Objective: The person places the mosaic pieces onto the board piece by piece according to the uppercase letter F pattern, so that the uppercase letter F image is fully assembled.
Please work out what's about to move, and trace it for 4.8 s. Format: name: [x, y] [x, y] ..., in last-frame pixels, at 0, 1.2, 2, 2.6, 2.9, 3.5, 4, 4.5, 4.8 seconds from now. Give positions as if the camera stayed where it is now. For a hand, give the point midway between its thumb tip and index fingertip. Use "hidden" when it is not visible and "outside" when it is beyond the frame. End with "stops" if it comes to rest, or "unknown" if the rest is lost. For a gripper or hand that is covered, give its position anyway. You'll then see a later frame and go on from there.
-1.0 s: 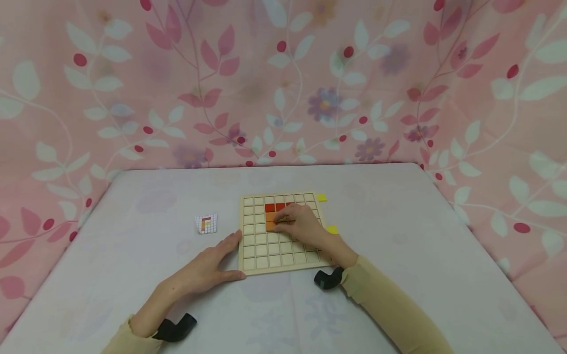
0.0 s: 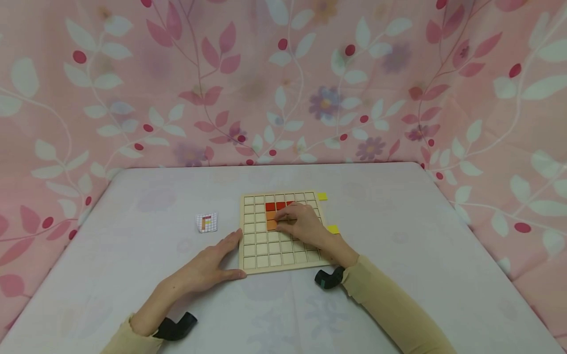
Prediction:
right hand: [272, 225] [273, 226] [327, 218] [340, 234] [340, 236] [339, 232] stops

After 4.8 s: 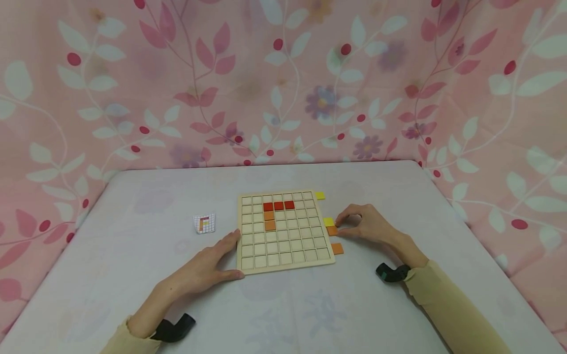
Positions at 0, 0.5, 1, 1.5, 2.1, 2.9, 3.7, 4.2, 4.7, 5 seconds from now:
orange square tile: [332, 231] [332, 231] [336, 228] [334, 225] [303, 223] [275, 232] [271, 236] stops
right hand: [336, 231] [336, 230] [338, 229] [335, 226] [306, 223] [274, 234] stops

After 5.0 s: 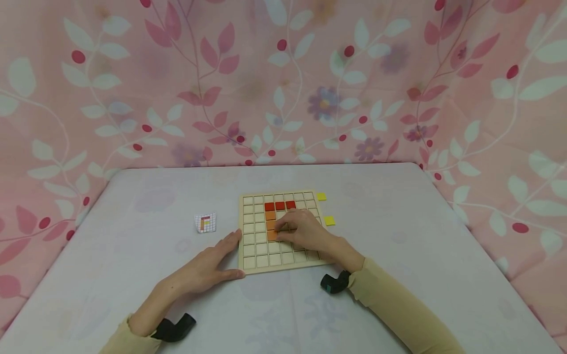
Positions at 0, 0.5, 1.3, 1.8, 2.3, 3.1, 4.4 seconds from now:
orange square tile: [339, 250] [339, 250] [339, 250] [338, 247] [335, 238] [334, 231] [303, 228]
right hand: [272, 236] [303, 221] [338, 237] [336, 243] [337, 238] [337, 232] [305, 229]

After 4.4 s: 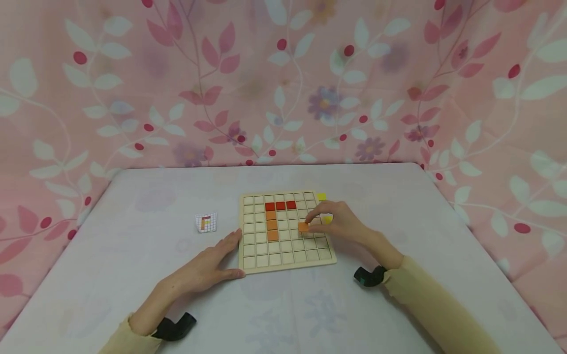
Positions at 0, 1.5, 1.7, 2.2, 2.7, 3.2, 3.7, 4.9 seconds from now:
orange square tile: [303, 227] [273, 245] stops
right hand: [305, 229] [273, 247] [273, 247] [273, 247] [273, 248] [285, 225] [313, 199] [324, 198]

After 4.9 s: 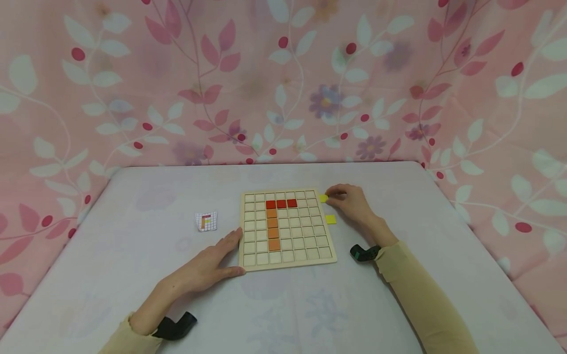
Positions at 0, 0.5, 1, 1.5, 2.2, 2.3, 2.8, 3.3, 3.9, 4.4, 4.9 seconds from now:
yellow square tile: [324, 198] [324, 199] [325, 198] [307, 203] [286, 221] stops
right hand: [325, 198] [326, 198] [327, 198] [309, 204] [287, 221] [287, 222] [285, 223] [285, 223] [285, 223] [285, 223] [297, 214]

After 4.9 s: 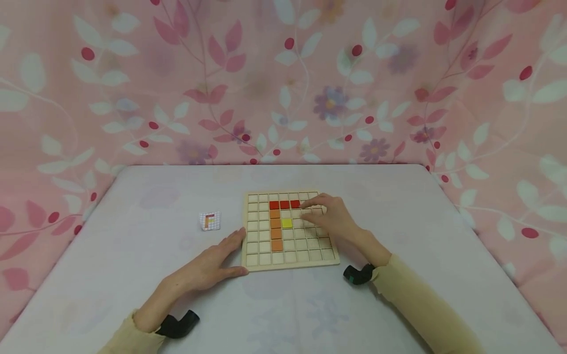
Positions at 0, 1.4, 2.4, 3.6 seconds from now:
yellow square tile: hidden [333, 220] [330, 215] [298, 222]
right hand: [300, 215] [336, 221] [334, 216] [300, 223]

